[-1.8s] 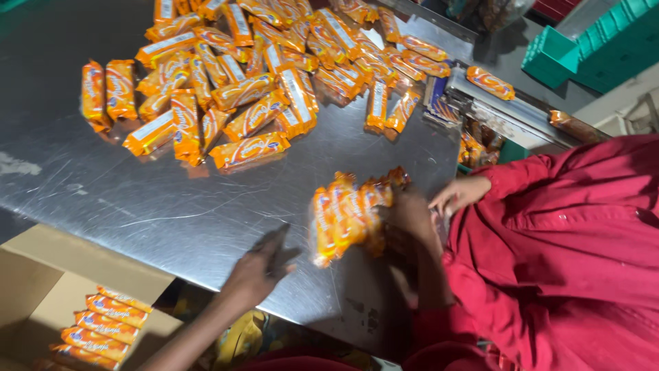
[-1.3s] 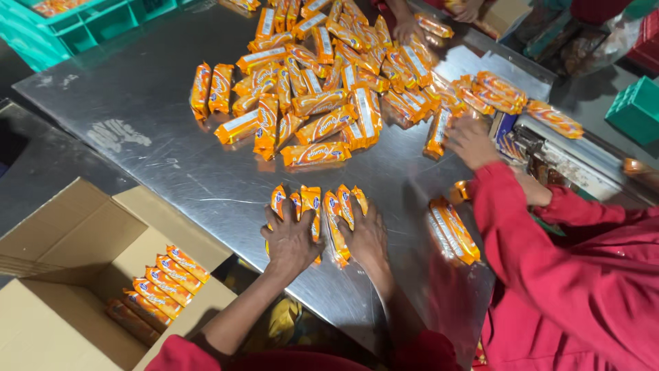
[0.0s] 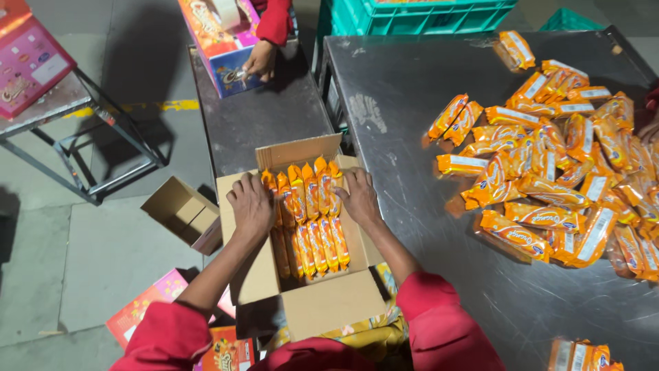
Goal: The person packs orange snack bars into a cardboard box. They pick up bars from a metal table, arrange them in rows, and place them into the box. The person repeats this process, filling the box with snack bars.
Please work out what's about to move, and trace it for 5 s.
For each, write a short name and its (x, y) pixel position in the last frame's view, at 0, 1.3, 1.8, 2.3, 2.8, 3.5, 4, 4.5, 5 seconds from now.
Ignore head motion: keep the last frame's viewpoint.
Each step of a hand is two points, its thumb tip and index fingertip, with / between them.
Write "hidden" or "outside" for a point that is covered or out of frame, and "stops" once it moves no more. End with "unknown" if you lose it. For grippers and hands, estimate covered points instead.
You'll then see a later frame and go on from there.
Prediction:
bunch of orange snack bars: (302, 191) (306, 213) (301, 202) stops
bunch of orange snack bars: hidden outside outside outside (539, 333) (508, 306) (465, 296) (463, 302) (414, 256)
orange snack bar: hidden (480, 221) (499, 251) (489, 253) (521, 305) (500, 286) hidden hidden hidden
orange snack bar: (462, 165) (462, 165) (491, 176) (471, 218) (495, 284) (474, 268) hidden hidden hidden
left hand: (273, 197)/(257, 177) (321, 191)/(314, 185) (474, 188)/(491, 164) (493, 257)/(488, 218) (501, 335)/(512, 299) (492, 323)/(497, 297) (457, 278)/(441, 256) (445, 273)/(436, 252) (383, 259)/(353, 228)
right hand: (334, 189)/(342, 170) (473, 227)/(494, 203) (545, 279)/(574, 277) (529, 234)/(570, 237) (531, 351)/(582, 365) (545, 336)/(572, 330) (501, 302)/(522, 302) (497, 309)/(509, 305) (437, 271)/(478, 254)

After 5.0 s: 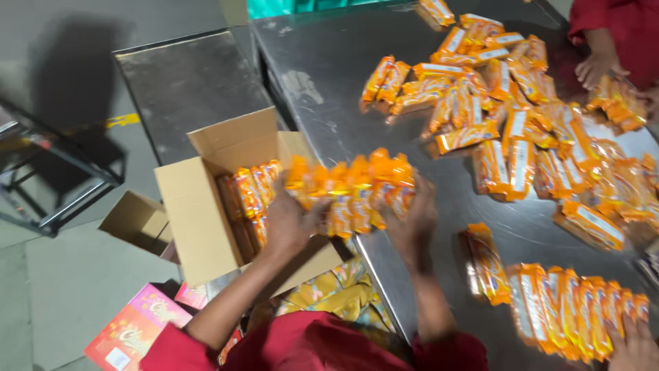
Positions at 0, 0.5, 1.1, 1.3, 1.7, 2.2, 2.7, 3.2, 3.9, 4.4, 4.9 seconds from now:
bunch of orange snack bars: (350, 194) (267, 222) (263, 229) (265, 228) (262, 234) (274, 218) stops
pair of orange snack bars: hidden hidden (298, 164) (289, 176) (276, 210) hidden hidden hidden hidden hidden hidden
bunch of orange snack bars: (546, 307) (546, 307) (546, 307) (546, 307) (546, 307) (546, 307) (472, 246) (447, 233) (264, 151) (248, 159) (242, 167)
left hand: (323, 203)/(291, 182) (234, 228)/(227, 211) (282, 232)/(284, 224) (298, 236)/(295, 223) (280, 239)/(276, 208) (283, 208)/(277, 200) (401, 216)/(393, 181) (436, 222)/(414, 195) (255, 164)/(205, 145) (223, 162)/(197, 152) (227, 171)/(217, 163)
right hand: (376, 204)/(410, 180) (289, 197)/(286, 187) (286, 165)/(302, 134) (283, 161)/(295, 143) (272, 206)/(275, 183) (322, 209)/(337, 176) (459, 250)/(511, 240) (461, 234)/(503, 230) (302, 159)/(321, 127) (272, 157)/(287, 127) (271, 169)/(240, 152)

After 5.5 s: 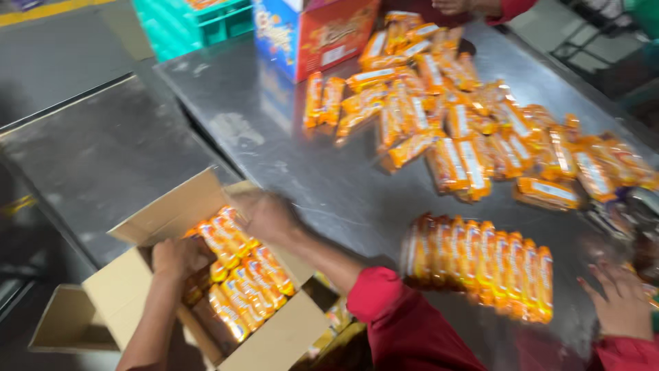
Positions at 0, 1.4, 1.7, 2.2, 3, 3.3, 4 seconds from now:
bunch of orange snack bars: (438, 253) (478, 240) (469, 239) (410, 240) (248, 312) (261, 316) (278, 292)
pair of orange snack bars: hidden (386, 208) (385, 218) (381, 235) hidden hidden hidden
bunch of orange snack bars: hidden (483, 264) (483, 264) (483, 264) (483, 264) (483, 264) (430, 254)
left hand: (206, 255)/(196, 251) (408, 230)/(382, 197) (406, 234)/(383, 206) (398, 241)/(365, 223) (241, 300)/(205, 273) (256, 296)/(229, 297) (349, 220)/(342, 207)
right hand: (247, 219)/(239, 198) (430, 245)/(468, 223) (422, 244)/(456, 222) (416, 241)/(438, 231) (236, 281)/(228, 258) (244, 299)/(244, 276) (471, 263)/(495, 248)

